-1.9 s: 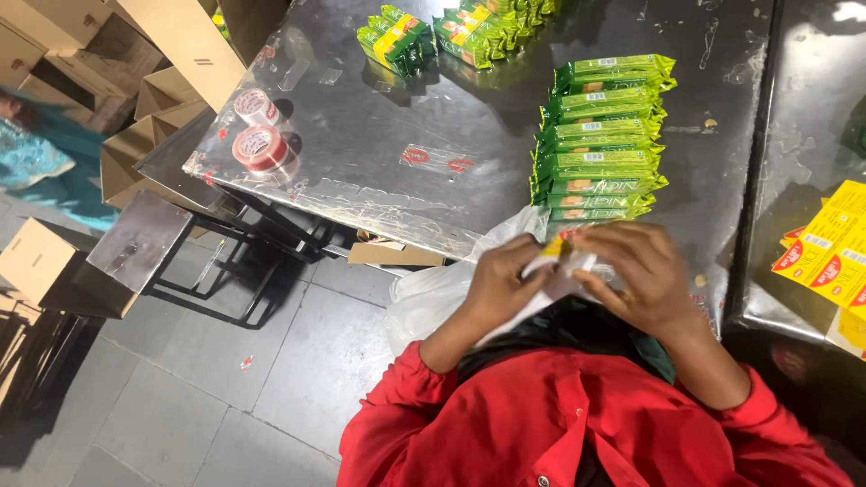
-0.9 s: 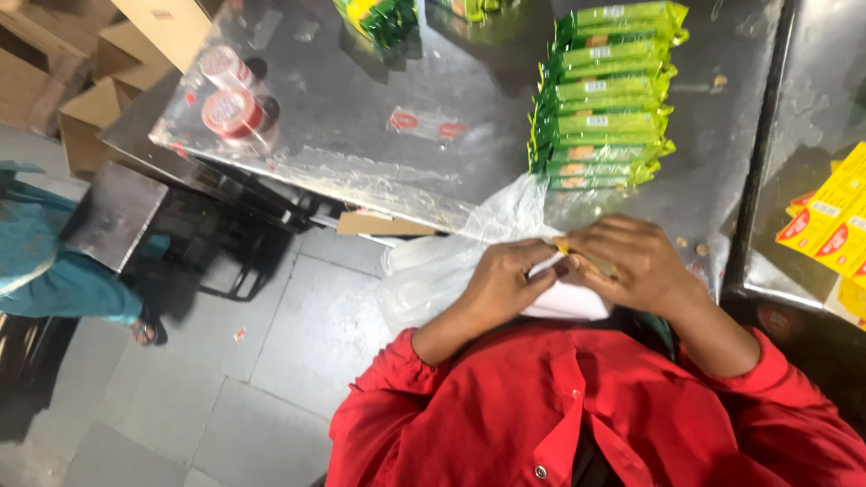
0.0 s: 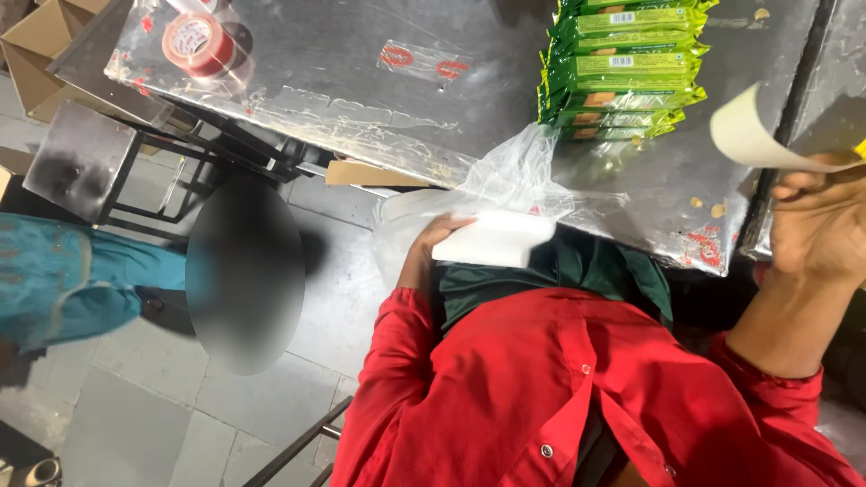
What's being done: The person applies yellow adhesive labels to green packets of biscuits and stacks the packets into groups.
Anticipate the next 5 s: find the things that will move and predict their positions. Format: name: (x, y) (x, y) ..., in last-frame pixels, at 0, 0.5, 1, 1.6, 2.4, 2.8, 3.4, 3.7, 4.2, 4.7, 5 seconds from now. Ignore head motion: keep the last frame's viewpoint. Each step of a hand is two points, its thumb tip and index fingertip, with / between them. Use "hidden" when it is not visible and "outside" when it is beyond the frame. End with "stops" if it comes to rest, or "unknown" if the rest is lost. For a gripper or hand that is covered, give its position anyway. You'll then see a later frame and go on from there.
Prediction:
yellow adhesive label: (752, 141) (650, 175) (583, 196) (606, 188) (612, 135) (608, 158) (618, 130) (572, 123) (485, 111) outside outside
bundle of green biscuit packets: (620, 108) (620, 108) (620, 108) (620, 108) (620, 108) (647, 96) (639, 90) (586, 82) (485, 96) outside outside
left hand: (473, 222)/(479, 223) (445, 247)/(438, 252) (562, 159)/(559, 143) (590, 138)/(590, 123) (611, 67)/(606, 42) (582, 144)/(608, 78) (593, 153)/(579, 117) (565, 153)/(547, 122) (474, 136)/(476, 127) (489, 65)/(485, 44) (535, 110)/(535, 73)
right hand: outside/(836, 174) (761, 181)/(741, 177) (632, 235)/(621, 222) (610, 213)/(631, 177) (603, 163)/(614, 146) (602, 189)/(610, 171) (671, 137)/(709, 114) (549, 196)/(596, 108) (562, 193)/(576, 153) (839, 211)/outside (853, 215)/outside

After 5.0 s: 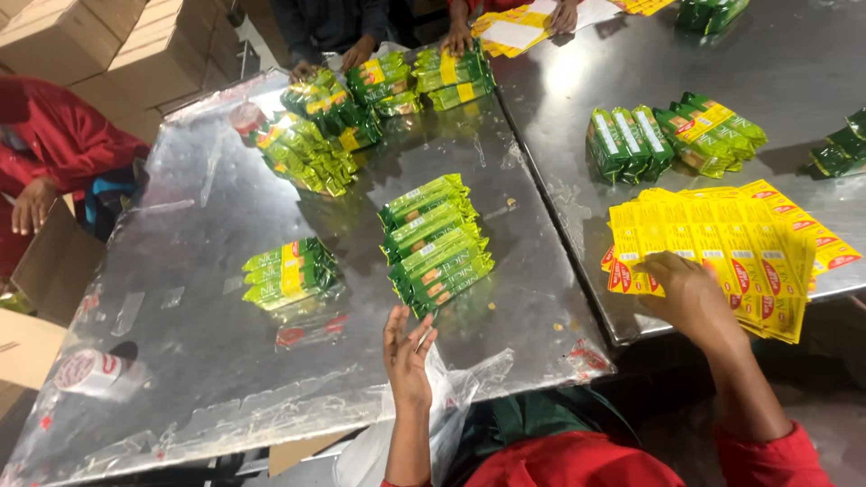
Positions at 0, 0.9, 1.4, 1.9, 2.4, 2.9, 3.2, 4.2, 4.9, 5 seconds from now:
sheet of yellow labels: (701, 250) (604, 295) (480, 367) (468, 384) (460, 437) (459, 430) (455, 458) (334, 435) stops
yellow adhesive label: hidden hidden hidden hidden hidden hidden (498, 367) (558, 315) (568, 346) (571, 345)
left hand: (410, 335)/(397, 308) (487, 360)/(499, 336) (485, 380)/(482, 356) (468, 396)/(462, 371) (480, 396)/(461, 375) (488, 395)/(484, 369) (499, 406)/(499, 377) (447, 379)/(433, 352) (440, 302)/(419, 264) (426, 296)/(413, 259)
right hand: (642, 300)/(639, 266) (592, 346)/(583, 336) (538, 292)/(537, 264) (499, 303)/(487, 299) (502, 340)/(484, 326) (500, 376)/(497, 360) (519, 382)/(511, 366) (572, 318)/(576, 316) (562, 320)/(563, 318) (567, 320)/(566, 319)

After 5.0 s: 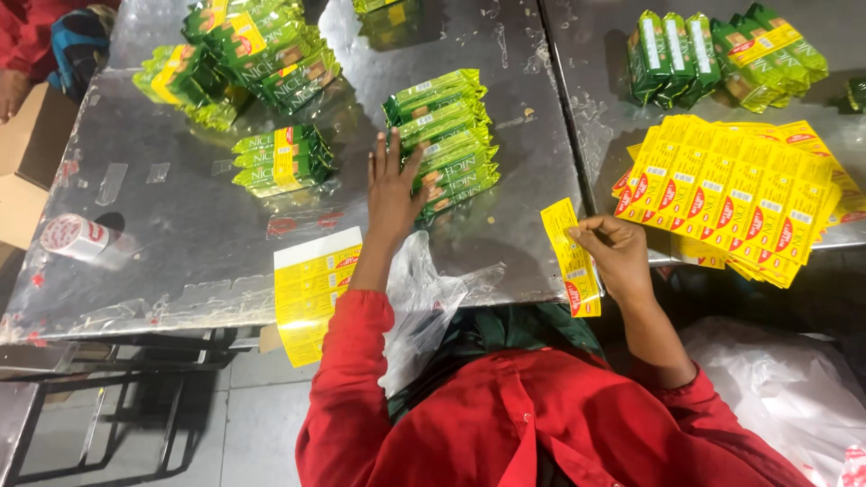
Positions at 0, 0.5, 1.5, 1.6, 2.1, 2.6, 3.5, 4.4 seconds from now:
sheet of yellow labels: (318, 295) (318, 295) (318, 295) (318, 295) (318, 295) (318, 295) (318, 295) (501, 336)
yellow adhesive label: (571, 257) (552, 278) (505, 242) (503, 237) (488, 228) (487, 236) (269, 158) (225, 148)
bundle of green biscuit packets: (455, 174) (499, 218) (491, 207) (488, 201) (479, 208) (489, 226) (271, 163) (233, 151)
left hand: (430, 190)/(422, 146) (487, 270)/(483, 233) (470, 251)/(469, 202) (465, 245)/(463, 191) (460, 242)/(433, 170) (484, 262)/(423, 208) (274, 190)/(253, 184) (437, 279)/(431, 278)
right hand: (573, 232)/(573, 231) (543, 244)/(541, 248) (522, 249)/(522, 235) (520, 251)/(518, 235) (527, 253)/(530, 225) (521, 241)/(542, 199) (402, 305)/(390, 258) (543, 264)/(533, 264)

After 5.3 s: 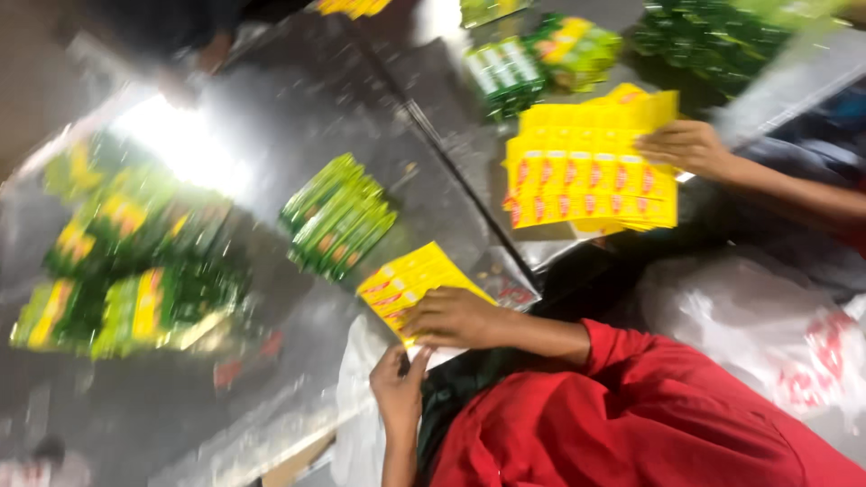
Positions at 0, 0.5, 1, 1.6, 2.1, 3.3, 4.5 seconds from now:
sheet of yellow labels: (422, 295) (430, 302) (441, 307) (424, 309) (412, 311) (417, 331) (275, 382)
yellow adhesive label: hidden hidden hidden (427, 331) (425, 332) (417, 345) (422, 254)
yellow adhesive label: hidden hidden hidden hidden hidden (413, 330) (282, 377)
left hand: (426, 350)/(420, 351) (438, 361)/(431, 346) (444, 365)/(437, 347) (438, 349)/(433, 338) (443, 350)/(432, 343) (386, 345)/(394, 346) (280, 399)/(258, 410)
right hand: (423, 346)/(407, 332) (434, 357)/(430, 340) (439, 348)/(435, 339) (437, 347)/(431, 327) (433, 345)/(425, 327) (428, 358)/(425, 350) (477, 264)/(469, 262)

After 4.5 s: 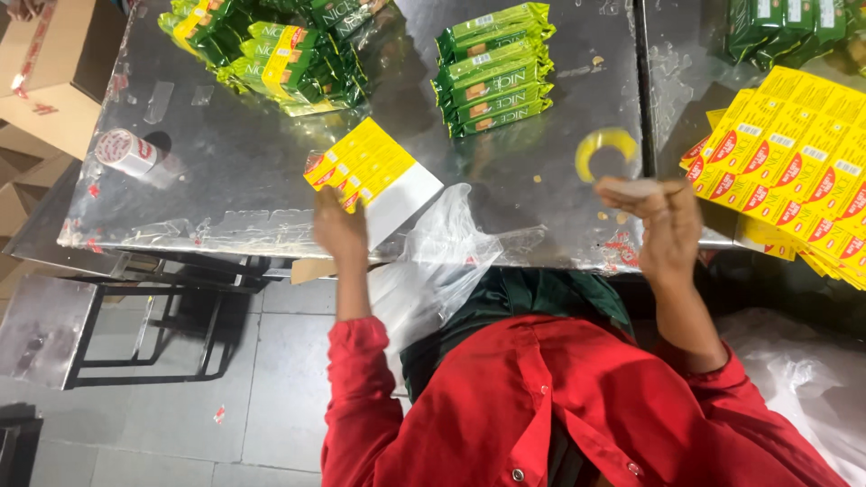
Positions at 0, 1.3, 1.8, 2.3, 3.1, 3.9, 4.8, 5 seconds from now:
yellow adhesive label: (602, 143) (596, 200) (634, 218) (587, 232) (582, 223) (546, 170) (491, 180) (426, 173)
bundle of green biscuit packets: (497, 96) (497, 96) (521, 82) (546, 177) (549, 177) (530, 155) (485, 161) (421, 160)
left hand: (364, 198)/(344, 194) (569, 169)/(564, 148) (492, 123)/(500, 85) (539, 232)/(543, 195) (536, 231)/(547, 186) (513, 184)/(495, 115) (485, 207)/(447, 173) (427, 199)/(398, 179)
right hand: (657, 189)/(645, 182) (596, 180)/(602, 171) (638, 181)/(633, 185) (572, 194)/(572, 207) (567, 193)/(589, 197) (558, 189)/(568, 177) (501, 211)/(539, 145) (490, 217)/(495, 190)

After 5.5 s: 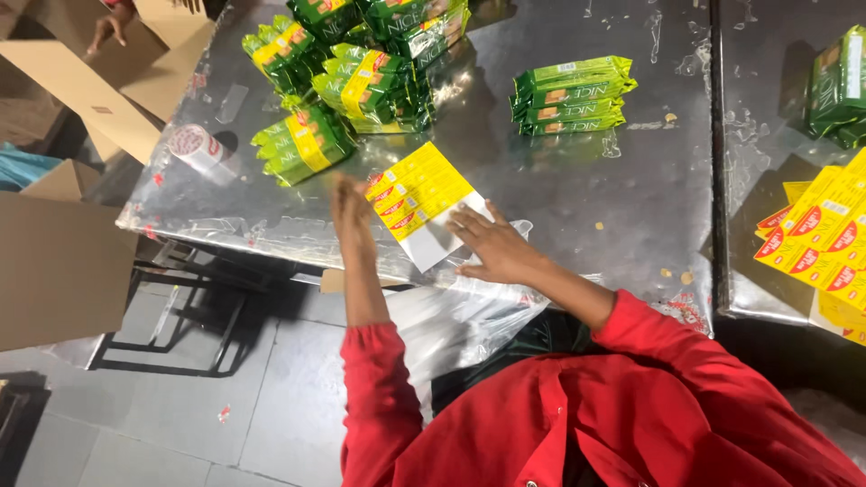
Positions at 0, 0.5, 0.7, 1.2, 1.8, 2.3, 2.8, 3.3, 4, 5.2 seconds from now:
sheet of yellow labels: (426, 204) (431, 215) (402, 236) (519, 221) (629, 256) (625, 255) (606, 242) (539, 209) (425, 194) (425, 194)
yellow adhesive label: (433, 210) (435, 219) (408, 243) (494, 238) (597, 259) (593, 258) (600, 252) (641, 203) (609, 242) (610, 252)
left hand: (353, 192)/(343, 177) (403, 272)/(420, 287) (394, 265)/(401, 270) (486, 270)/(472, 270) (574, 300)/(567, 292) (566, 299)/(559, 287) (560, 291)/(562, 274) (486, 260)/(479, 245) (531, 225)/(528, 212) (595, 231)/(589, 211)
right hand: (459, 271)/(452, 224) (453, 287)/(445, 257) (431, 286)/(414, 272) (500, 274)/(496, 254) (583, 289)/(582, 270) (578, 288)/(576, 262) (575, 273)/(573, 255) (686, 204)/(680, 202) (632, 278)/(625, 272) (665, 264)/(674, 244)

